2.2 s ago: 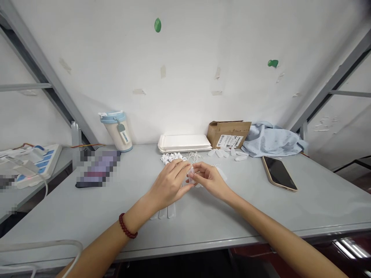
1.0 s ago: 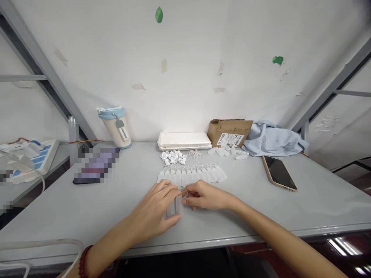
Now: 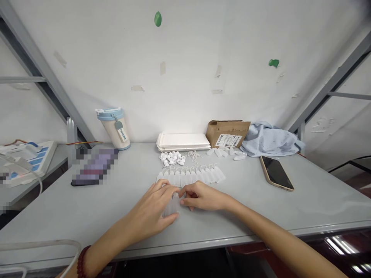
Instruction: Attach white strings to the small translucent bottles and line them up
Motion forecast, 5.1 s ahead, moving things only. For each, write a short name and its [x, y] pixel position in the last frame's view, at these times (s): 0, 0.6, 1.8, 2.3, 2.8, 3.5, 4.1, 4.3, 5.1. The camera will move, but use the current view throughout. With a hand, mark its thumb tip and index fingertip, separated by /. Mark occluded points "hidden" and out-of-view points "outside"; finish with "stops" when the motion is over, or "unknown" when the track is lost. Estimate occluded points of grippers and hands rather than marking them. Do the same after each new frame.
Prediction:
small translucent bottle: hidden hidden hidden hidden [234, 152] [213, 152] [209, 152] [206, 155] [202, 159]
white string: hidden hidden hidden hidden [193, 153] [195, 148] [199, 147] [200, 148] [197, 153]
left hand: [175, 212]/[182, 195] [175, 214]/[181, 197] [184, 155]/[191, 155] [189, 155]/[192, 155] [187, 155]/[193, 153] [191, 144]/[193, 146] [197, 144]/[198, 146] [201, 147]/[199, 148] [203, 153]/[201, 153]
right hand: [181, 203]/[178, 202] [181, 204]/[179, 203] [231, 154]/[228, 153] [237, 155]/[239, 157] [235, 152]/[229, 149] [213, 153]/[213, 151] [209, 156]/[210, 154] [206, 159]/[206, 157] [203, 162]/[204, 164]

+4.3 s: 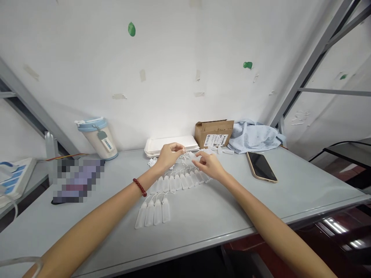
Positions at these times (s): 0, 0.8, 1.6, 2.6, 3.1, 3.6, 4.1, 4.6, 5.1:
small translucent bottle: [193, 158] [189, 161] [182, 168] [173, 212] [174, 215] [172, 211] stops
white string: [185, 151] [183, 157] [180, 158] [176, 196] [176, 197] hidden hidden hidden hidden
left hand: [186, 150]/[186, 151] [188, 156]/[187, 156] [180, 165]/[179, 168] [174, 222]/[177, 203] [174, 226]/[178, 207] [173, 221]/[176, 206] [172, 220]/[176, 203] [174, 222]/[176, 203] [169, 221]/[178, 208]
right hand: [193, 161]/[194, 159] [189, 165]/[191, 166] [181, 172]/[179, 165] [176, 204]/[181, 211] [179, 213]/[184, 214] [177, 209]/[180, 210] [177, 210]/[180, 210] [177, 210]/[181, 211] [177, 214]/[181, 211]

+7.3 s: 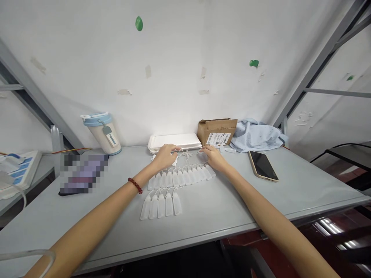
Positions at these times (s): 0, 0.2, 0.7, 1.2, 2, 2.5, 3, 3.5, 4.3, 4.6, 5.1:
small translucent bottle: hidden hidden hidden [205, 155] [205, 155] [203, 153] [180, 176] [180, 174] [180, 172] stops
white string: [179, 151] [175, 153] [160, 162] [162, 166] [164, 167] [165, 167] [168, 167] [168, 167] [172, 167] [174, 165] [176, 162]
left hand: [175, 152]/[182, 150] [169, 158]/[177, 153] [155, 166]/[163, 160] [157, 171]/[166, 164] [158, 173]/[168, 165] [159, 172]/[168, 166] [163, 173]/[171, 166] [163, 173]/[172, 165] [165, 173]/[172, 167] [168, 174]/[173, 165] [171, 179]/[179, 168]
right hand: [211, 157]/[199, 153] [212, 157]/[200, 152] [213, 157]/[202, 149] [212, 157]/[203, 154] [209, 156]/[203, 155] [209, 155]/[198, 152] [185, 177]/[176, 177] [185, 175]/[176, 174] [185, 173]/[176, 170] [181, 176]/[178, 173] [182, 175]/[180, 164]

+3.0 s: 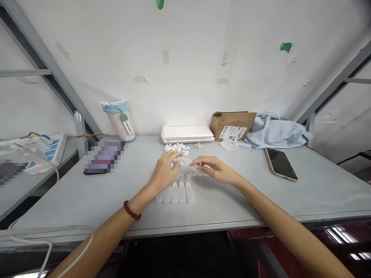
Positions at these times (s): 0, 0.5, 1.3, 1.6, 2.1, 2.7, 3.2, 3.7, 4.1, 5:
small translucent bottle: [194, 166] [194, 164] [194, 162] [194, 161] [193, 160] [194, 161] [195, 162] [195, 167] [199, 181] [197, 195]
white string: [181, 157] [182, 156] [186, 157] [188, 155] [191, 152] [193, 150] [193, 148] [197, 157] [199, 166] hidden
left hand: [176, 162]/[185, 156] [177, 162]/[186, 155] [179, 162]/[186, 156] [183, 163]/[188, 155] [186, 168]/[194, 158] [187, 169]/[195, 157] [193, 173]/[196, 155] [194, 174]/[197, 158] [197, 187]/[204, 171] [196, 200]/[198, 194]
right hand: [199, 167]/[190, 166] [199, 165]/[190, 164] [199, 164]/[190, 160] [196, 166]/[192, 163] [196, 165]/[194, 155] [196, 164]/[191, 154] [197, 163]/[192, 156] [195, 167]/[189, 161] [201, 176]/[198, 178] [202, 192]/[207, 196]

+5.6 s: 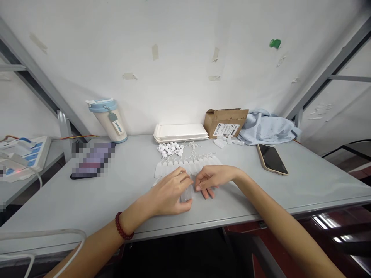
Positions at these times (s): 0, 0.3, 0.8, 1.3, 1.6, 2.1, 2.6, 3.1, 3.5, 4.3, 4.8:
small translucent bottle: hidden hidden hidden hidden hidden [218, 143] [218, 143] [218, 143] [218, 143] [191, 151] [188, 156]
white string: hidden hidden hidden hidden hidden hidden [194, 146] [188, 142] [177, 148] [182, 149] [180, 155]
left hand: [190, 198]/[193, 191] [190, 200]/[192, 192] [189, 200]/[192, 193] [190, 201]/[194, 189] [192, 195]/[196, 183] [184, 151]/[189, 153] [189, 146]/[192, 150] [183, 145]/[189, 140] [174, 152]/[179, 148] [183, 154]/[181, 150] [182, 153]/[181, 151]
right hand: [196, 192]/[200, 195] [196, 192]/[200, 195] [194, 191]/[198, 194] [196, 189]/[199, 192] [200, 167]/[202, 172] [222, 143]/[217, 141] [222, 144]/[218, 142] [221, 146]/[219, 143] [220, 146]/[219, 144] [195, 156]/[195, 153] [193, 160]/[191, 158]

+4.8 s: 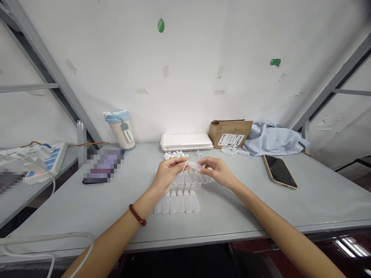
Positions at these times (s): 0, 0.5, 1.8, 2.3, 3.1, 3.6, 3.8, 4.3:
small translucent bottle: [194, 165] [193, 167] [196, 167] [197, 170] [197, 169] [197, 171] [197, 171] [198, 176]
white string: [185, 164] [187, 162] [193, 154] [196, 154] [196, 154] [195, 156] [196, 156] [194, 161]
left hand: [188, 162]/[187, 160] [189, 161]/[190, 163] [199, 177]/[199, 161] [200, 180]/[199, 163] [200, 180]/[199, 161] [201, 181]/[202, 162] [201, 181]/[202, 163] [201, 185]/[203, 168]

